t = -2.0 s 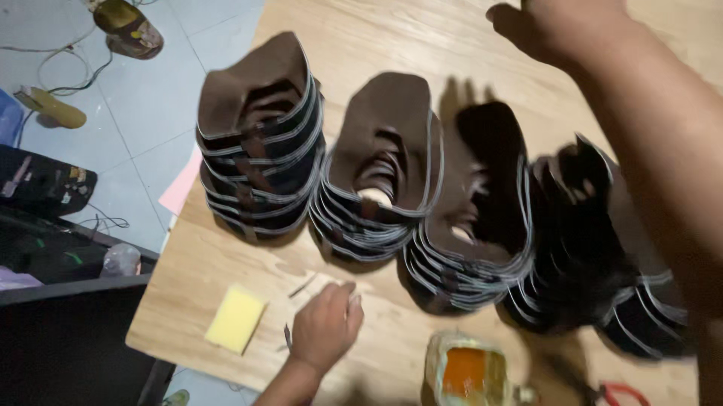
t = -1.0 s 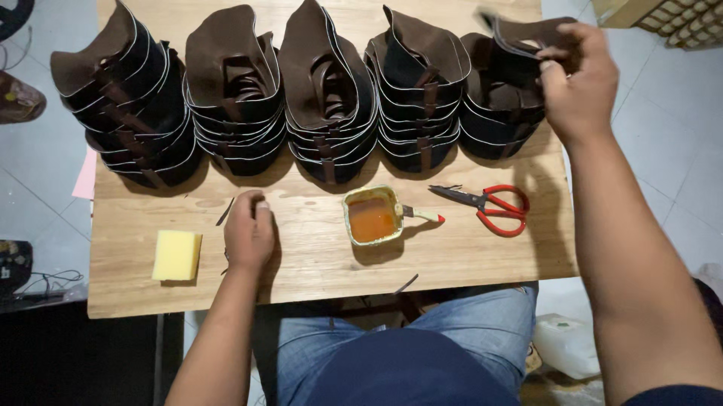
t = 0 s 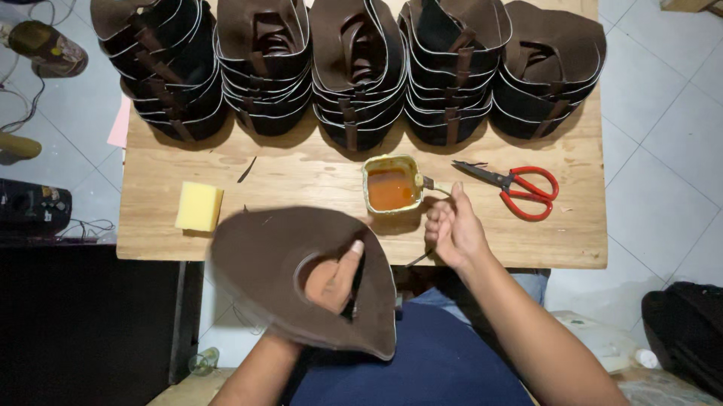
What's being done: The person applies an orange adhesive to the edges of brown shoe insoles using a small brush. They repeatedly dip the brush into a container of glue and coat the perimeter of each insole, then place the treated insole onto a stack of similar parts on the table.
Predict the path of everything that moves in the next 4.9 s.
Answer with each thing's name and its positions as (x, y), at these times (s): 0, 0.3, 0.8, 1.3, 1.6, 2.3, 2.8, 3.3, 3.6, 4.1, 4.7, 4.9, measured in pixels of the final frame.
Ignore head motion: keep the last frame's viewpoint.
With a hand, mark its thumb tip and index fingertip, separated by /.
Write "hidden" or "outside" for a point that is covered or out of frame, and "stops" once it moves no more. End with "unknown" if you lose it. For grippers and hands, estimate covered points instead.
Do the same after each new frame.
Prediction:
black and brown shoe upper: (296, 276) (395, 253) (301, 241) (308, 231) (334, 214) (350, 207) (339, 202) (340, 201) (329, 198) (336, 195) (322, 192) (324, 193)
small glue brush with red-tipped handle: (438, 189) (450, 179) (423, 175) (428, 200) (462, 190) (447, 192) (450, 206) (442, 212) (442, 211) (437, 220) (441, 222) (444, 217)
left hand: (356, 248)/(364, 227) (363, 256)/(363, 224) (340, 236)/(347, 223) (344, 223)/(354, 228) (367, 212)/(372, 225) (374, 207)/(380, 214) (369, 200)/(375, 204) (368, 203)/(370, 209) (366, 202)/(358, 200) (362, 200)/(360, 193) (357, 196)/(363, 195) (358, 193)/(362, 191)
right hand: (456, 180)/(437, 203) (465, 168)/(443, 167) (417, 185)/(422, 170) (425, 202)/(425, 187) (443, 195)/(442, 184) (424, 197)/(431, 182) (425, 215)/(432, 202) (419, 219)/(426, 207) (423, 216)/(429, 206) (415, 224)/(422, 212) (421, 222)/(431, 211) (422, 220)/(431, 208)

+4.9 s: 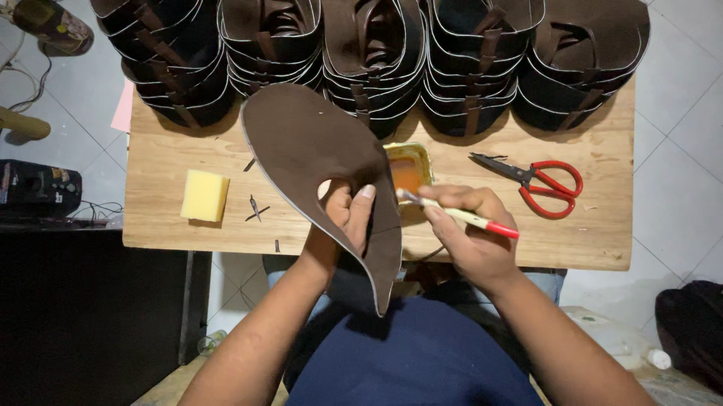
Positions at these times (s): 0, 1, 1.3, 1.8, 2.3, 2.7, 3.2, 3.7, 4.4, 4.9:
black and brown shoe upper: (333, 184) (328, 193) (321, 199) (337, 212) (290, 216) (304, 204) (328, 205) (334, 219) (324, 240) (321, 252)
small glue brush with red-tipped handle: (459, 213) (457, 214) (456, 202) (442, 219) (425, 180) (447, 188) (438, 196) (430, 217) (426, 230) (426, 228)
left hand: (369, 186)/(373, 184) (372, 199)/(377, 184) (374, 206)/(377, 189) (367, 199)/(372, 186) (355, 211)/(347, 193) (356, 200)/(359, 184) (370, 205)/(375, 188) (370, 198)/(376, 189) (362, 215)/(368, 202) (362, 221)/(366, 200)
right hand: (436, 216)/(446, 205) (433, 216)/(442, 206) (435, 207)/(444, 198) (422, 226)/(430, 214) (416, 186)/(420, 175) (440, 187)/(442, 181) (423, 204)/(426, 192) (417, 224)/(419, 214) (414, 233)/(418, 224) (412, 232)/(416, 221)

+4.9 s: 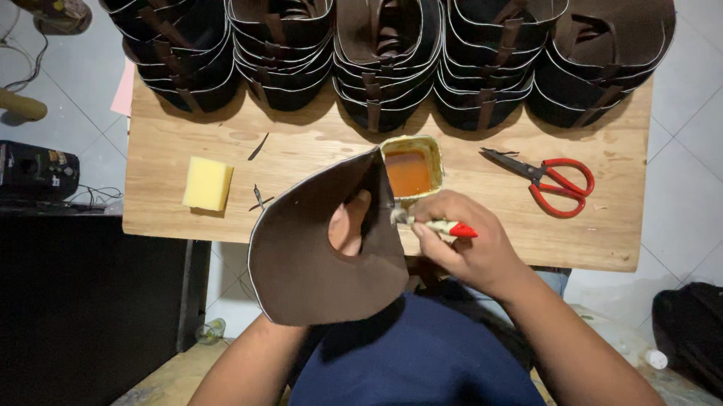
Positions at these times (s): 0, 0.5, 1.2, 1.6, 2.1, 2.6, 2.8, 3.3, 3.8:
black and brown shoe upper: (328, 246) (328, 265) (335, 258) (348, 269) (366, 255) (316, 230) (321, 244) (346, 249) (342, 249)
small glue brush with red-tipped handle: (435, 224) (445, 213) (438, 229) (435, 219) (440, 175) (444, 188) (459, 194) (453, 203) (449, 205)
left hand: (371, 215)/(375, 194) (366, 222)/(371, 190) (371, 234)/(367, 197) (378, 188)/(368, 154) (343, 186)/(338, 153) (320, 167)/(314, 143) (342, 174)/(348, 163) (376, 182)/(374, 165) (365, 177)/(358, 164)
right hand: (421, 228)/(426, 217) (433, 221)/(431, 206) (417, 226)/(421, 214) (417, 223)/(423, 211) (428, 182)/(432, 168) (432, 192)/(439, 176) (447, 198)/(452, 186) (434, 206)/(438, 195) (432, 212)/(433, 200)

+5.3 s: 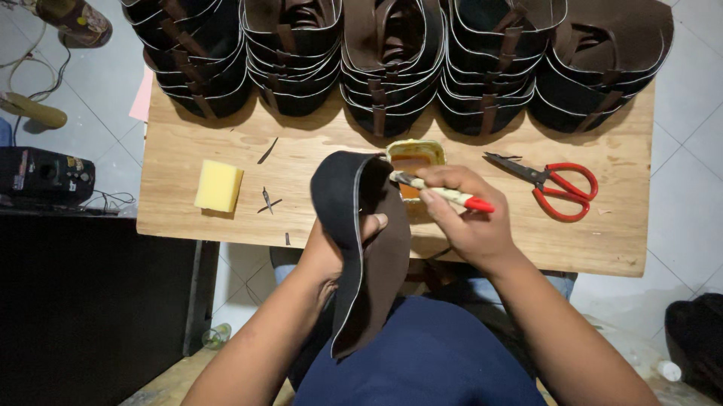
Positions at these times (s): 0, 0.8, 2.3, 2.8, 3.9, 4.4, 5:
black and brown shoe upper: (361, 242) (367, 244) (356, 243) (351, 218) (364, 211) (351, 202) (349, 213)
small glue brush with red-tipped handle: (442, 192) (429, 198) (462, 214) (443, 174) (475, 194) (466, 205) (473, 203)
left hand: (381, 218)/(379, 203) (384, 218)/(380, 216) (379, 219)/(370, 181) (357, 219)/(357, 203) (385, 207)/(381, 204) (376, 195)/(374, 177) (382, 211)/(387, 188)
right hand: (432, 200)/(433, 186) (413, 204)/(417, 188) (447, 215)/(444, 206) (427, 179)/(433, 167) (456, 194)/(457, 185) (451, 206)/(450, 200) (456, 204)/(456, 196)

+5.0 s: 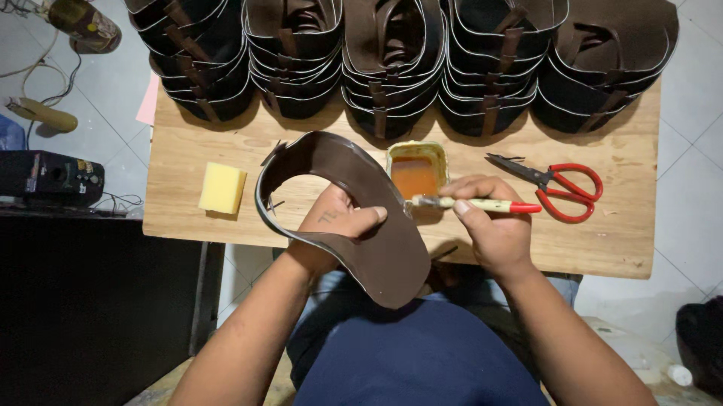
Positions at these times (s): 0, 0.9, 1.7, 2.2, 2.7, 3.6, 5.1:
black and brown shoe upper: (350, 214) (342, 266) (330, 253) (326, 240) (309, 247) (328, 253) (338, 256)
small glue brush with red-tipped handle: (474, 204) (474, 192) (472, 203) (434, 172) (481, 185) (473, 190) (479, 184)
left hand: (383, 213)/(389, 189) (390, 220)/(392, 218) (372, 208)/(376, 214) (333, 203)/(352, 205) (352, 211)/(371, 209) (370, 229)/(384, 233) (367, 208)/(388, 210)
right hand: (457, 205)/(458, 197) (460, 196)/(461, 187) (456, 203)/(457, 195) (424, 175)/(431, 166) (462, 190)/(461, 182) (451, 197)/(454, 187) (464, 188)/(460, 177)

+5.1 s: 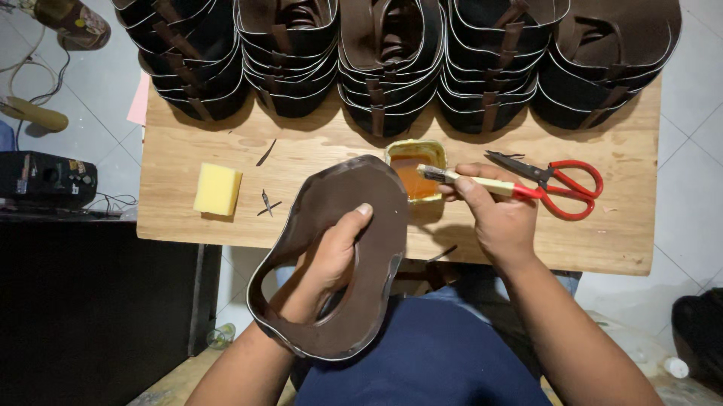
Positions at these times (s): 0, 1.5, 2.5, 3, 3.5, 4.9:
black and brown shoe upper: (337, 257) (346, 265) (358, 263) (351, 263) (371, 252) (377, 241)
small glue brush with red-tipped handle: (479, 183) (476, 200) (478, 196) (460, 169) (478, 200) (473, 174)
left hand: (366, 208)/(387, 210) (376, 220)/(402, 227) (365, 215)/(388, 214) (375, 238)/(383, 233) (390, 227)/(397, 229) (395, 221)/(401, 200)
right hand: (464, 187)/(459, 176) (453, 203)/(452, 195) (455, 203)/(453, 193) (441, 175)/(446, 163) (459, 200)/(458, 192) (448, 177)/(448, 165)

